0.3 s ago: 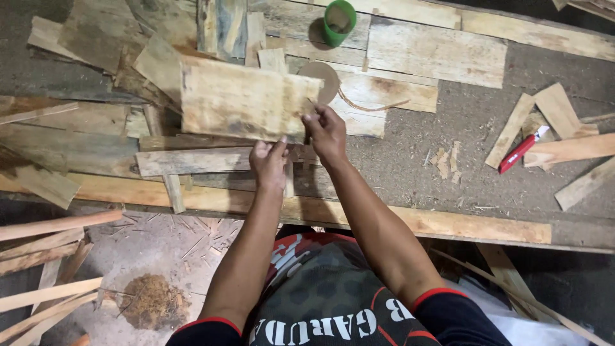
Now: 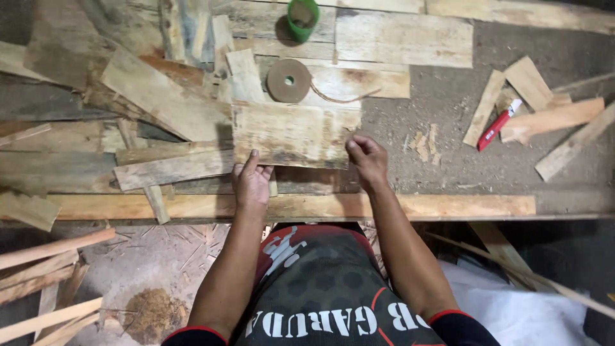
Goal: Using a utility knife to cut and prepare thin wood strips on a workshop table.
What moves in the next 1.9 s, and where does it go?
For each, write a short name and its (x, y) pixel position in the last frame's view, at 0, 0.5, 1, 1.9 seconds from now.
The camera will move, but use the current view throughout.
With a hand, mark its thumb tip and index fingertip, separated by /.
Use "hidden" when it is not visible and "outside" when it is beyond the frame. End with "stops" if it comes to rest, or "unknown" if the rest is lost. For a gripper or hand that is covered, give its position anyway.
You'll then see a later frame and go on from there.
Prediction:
wide rectangular wood veneer sheet: (294, 136) (343, 178) (322, 198) (345, 175)
bunch of small tan scraps: (425, 145) (425, 145) (417, 148) (418, 157)
left hand: (253, 152)/(249, 150) (293, 180)/(291, 173) (275, 198)/(277, 196) (310, 169)/(292, 165)
right hand: (350, 144)/(349, 140) (406, 181)/(401, 178) (421, 160)/(442, 138) (447, 153)/(445, 141)

